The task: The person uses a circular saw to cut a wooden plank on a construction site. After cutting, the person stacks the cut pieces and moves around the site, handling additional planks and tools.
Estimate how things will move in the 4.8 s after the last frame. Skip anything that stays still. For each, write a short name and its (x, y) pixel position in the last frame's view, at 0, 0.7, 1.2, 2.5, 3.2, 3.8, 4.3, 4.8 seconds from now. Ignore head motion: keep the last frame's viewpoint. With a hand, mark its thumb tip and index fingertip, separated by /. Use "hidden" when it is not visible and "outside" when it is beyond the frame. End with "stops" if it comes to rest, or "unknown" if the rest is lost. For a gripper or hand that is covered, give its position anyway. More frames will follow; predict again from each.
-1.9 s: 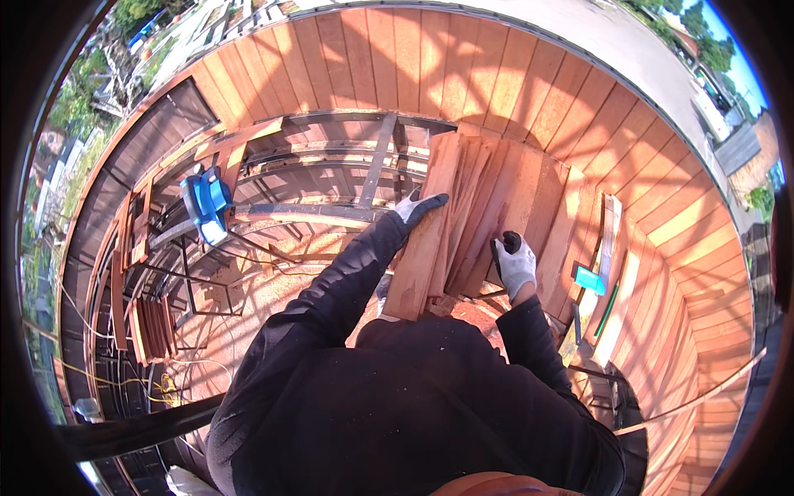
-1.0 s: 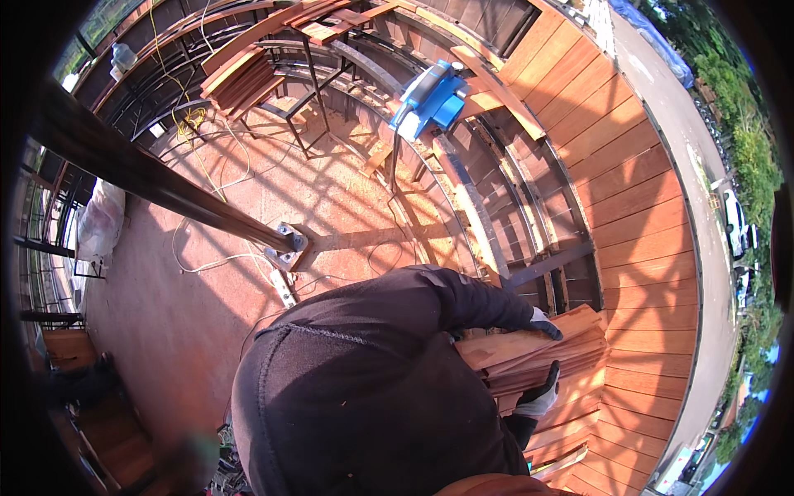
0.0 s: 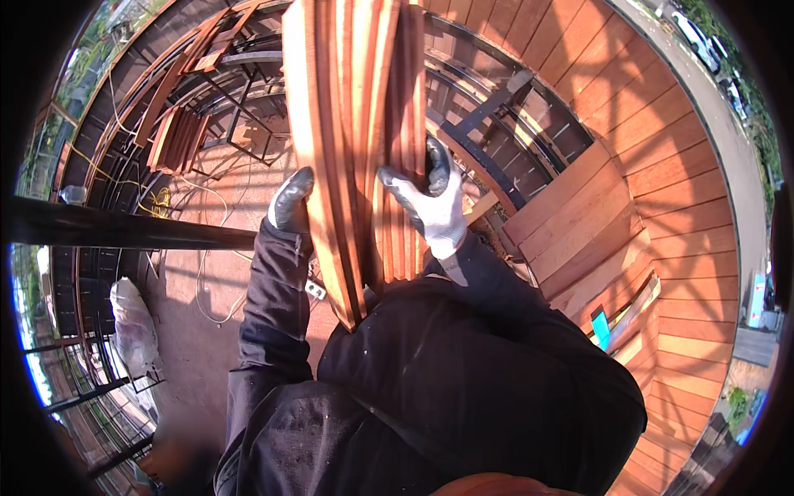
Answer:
bundle of reddish wooden planks: (357, 155) (223, 298) (250, 337) (149, 357) (102, 260) (111, 191) (118, 124) (138, 92)
left hand: (296, 172)/(331, 157) (197, 322)/(207, 308) (226, 358)/(234, 343) (143, 366)/(149, 357) (105, 275)/(104, 265) (116, 214)/(107, 198) (114, 142)/(117, 128) (124, 105)/(137, 89)
right hand: (396, 180)/(419, 138) (236, 278)/(238, 256) (246, 311)/(240, 311) (142, 352)/(144, 343) (102, 263)/(107, 245) (113, 198)/(117, 180) (119, 127)/(128, 109) (146, 99)/(144, 94)

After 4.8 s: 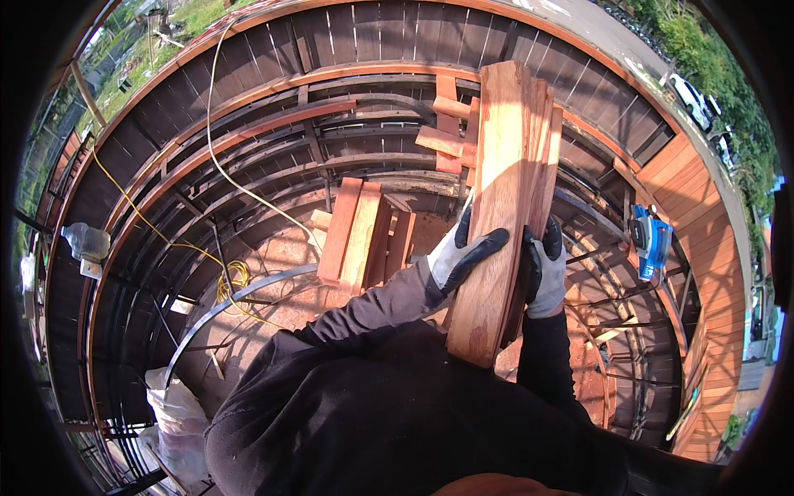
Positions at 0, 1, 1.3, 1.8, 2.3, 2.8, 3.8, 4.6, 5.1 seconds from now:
bundle of reddish wooden planks: (506, 211) (487, 162) (548, 193) (548, 205) (518, 187) (513, 184) (518, 155) (517, 133) (516, 134)
left hand: (501, 235)/(494, 196) (478, 159)/(481, 151) (563, 190)/(558, 185) (558, 195)/(554, 198) (507, 169)/(506, 170) (496, 230)/(497, 221) (541, 206)/(532, 181) (549, 182)/(546, 160) (543, 192)/(550, 157)
right hand: (528, 241)/(523, 227) (521, 195)/(517, 177) (558, 225)/(561, 209) (563, 225)/(567, 212) (546, 192)/(553, 179) (545, 188)/(556, 174) (532, 188)/(549, 171) (537, 189)/(541, 165) (560, 201)/(562, 183)

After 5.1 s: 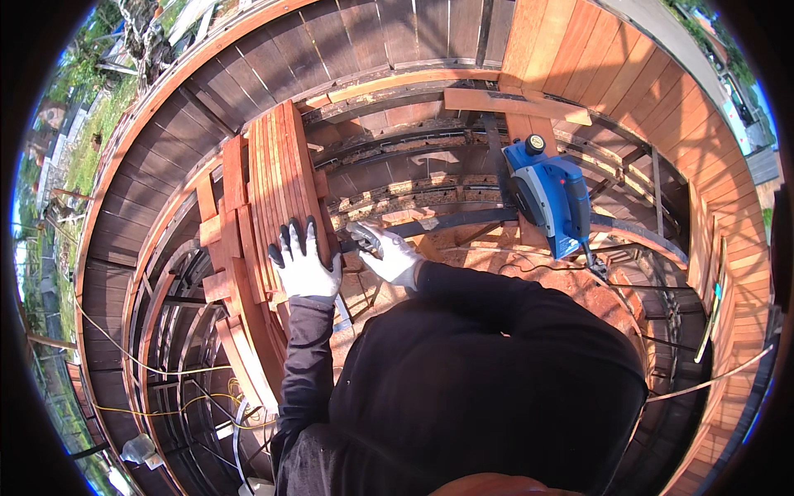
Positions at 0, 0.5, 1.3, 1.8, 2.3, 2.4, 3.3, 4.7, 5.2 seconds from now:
bundle of reddish wooden planks: (284, 192) (281, 219) stops
left hand: (337, 254)/(310, 217) (350, 325)/(336, 311) (379, 394)/(384, 392) (384, 401)/(393, 402) (399, 409)/(409, 406) (406, 415)/(417, 411) (427, 427)/(437, 420) outside outside
right hand: (363, 251)/(354, 222) (360, 220)/(349, 200) (322, 163)/(322, 158) (310, 170)/(318, 155) (170, 268)/(158, 242) (170, 290)/(155, 276) (244, 476)/(240, 484) outside outside

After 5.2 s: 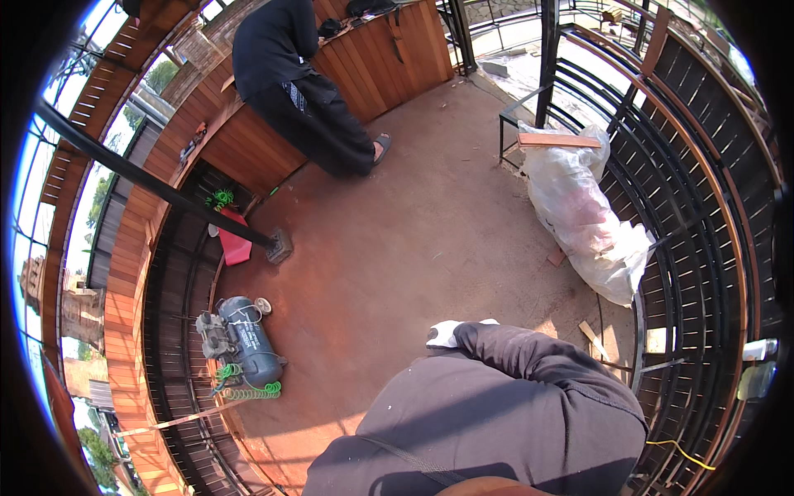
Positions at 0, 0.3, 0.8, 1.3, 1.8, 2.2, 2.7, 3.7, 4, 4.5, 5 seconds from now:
left hand: (377, 405)/(380, 408) (350, 354)/(355, 355) (400, 336)/(405, 341) (390, 351)/(402, 354) (398, 400)/(415, 391) (414, 400)/(420, 397) (333, 427)/(341, 425) (309, 488)/(314, 485) (309, 486)/(317, 485) (255, 492)/(261, 487) outside
right hand: (426, 346)/(432, 343) (448, 291)/(457, 288) (520, 232)/(528, 235) (416, 261)/(426, 260) (428, 271)/(438, 264) (338, 302)/(342, 302) (312, 308)/(316, 302) (261, 403)/(265, 397) (276, 407)/(282, 401) (245, 416)/(247, 411) (248, 459)/(249, 454)

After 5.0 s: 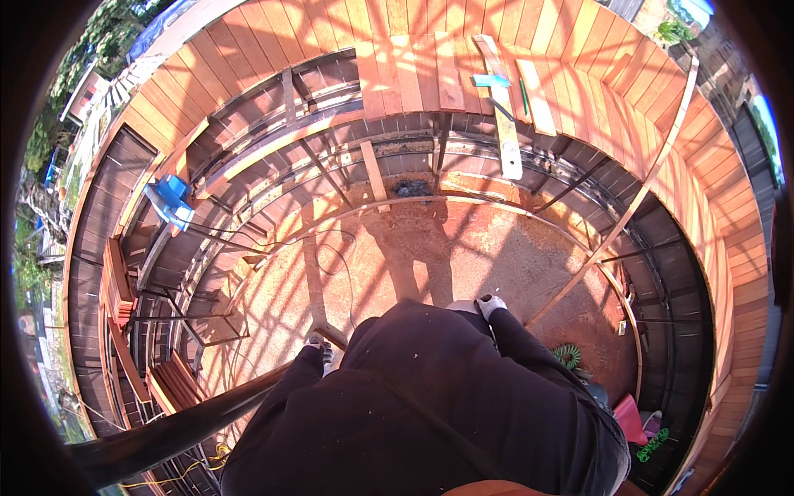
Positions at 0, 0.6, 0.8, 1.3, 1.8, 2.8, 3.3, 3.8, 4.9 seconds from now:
yellow spirit level: (504, 114) (504, 114) (504, 114) (500, 89) (543, 91) (578, 106) (578, 102) (569, 84) (569, 84)
try square with blue handle: (493, 73) (493, 73) (493, 73) (493, 73) (493, 73) (493, 73) (493, 73) (493, 73) (553, 69)
left hand: (323, 337)/(332, 343) (340, 276)/(343, 283) (339, 256)/(341, 262) (372, 207)/(373, 208) (434, 119)/(443, 125) (468, 134)/(471, 138) (459, 137)/(460, 137) (452, 142)/(454, 141) (446, 135)/(443, 127)
right hand: (475, 300)/(480, 304) (529, 178)/(532, 178) (510, 143)/(532, 125) (496, 138)/(511, 121) (554, 129)/(559, 110) (594, 152)/(600, 141) (585, 140)/(590, 130) (555, 111)/(563, 98) (563, 83)/(563, 82)

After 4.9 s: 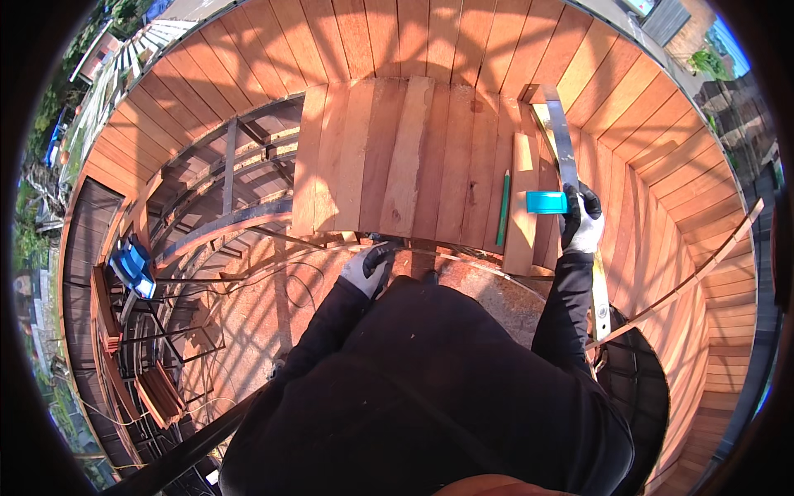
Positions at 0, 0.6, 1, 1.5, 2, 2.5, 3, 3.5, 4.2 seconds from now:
single wooden plank: (407, 156) (406, 152) (398, 158) (228, 234) (154, 334) (121, 326) (97, 299) (85, 296) (101, 312)
try square with blue handle: (562, 174) (579, 195) (573, 213) stops
left hand: (388, 261)/(389, 244) (411, 232)/(386, 191) (391, 235)/(393, 206) (274, 324)/(280, 307) (213, 377)/(214, 365) (165, 356)/(168, 348) (120, 309)/(112, 305) (101, 315)/(96, 313) (113, 321)/(115, 323)
right hand: (571, 190)/(573, 184) (585, 215)/(598, 210) (427, 192)/(423, 174) (239, 259)/(239, 251) (200, 368)/(193, 364) (153, 352)/(152, 345) (132, 322)/(129, 308) (138, 311)/(137, 292) (144, 306)/(142, 287)

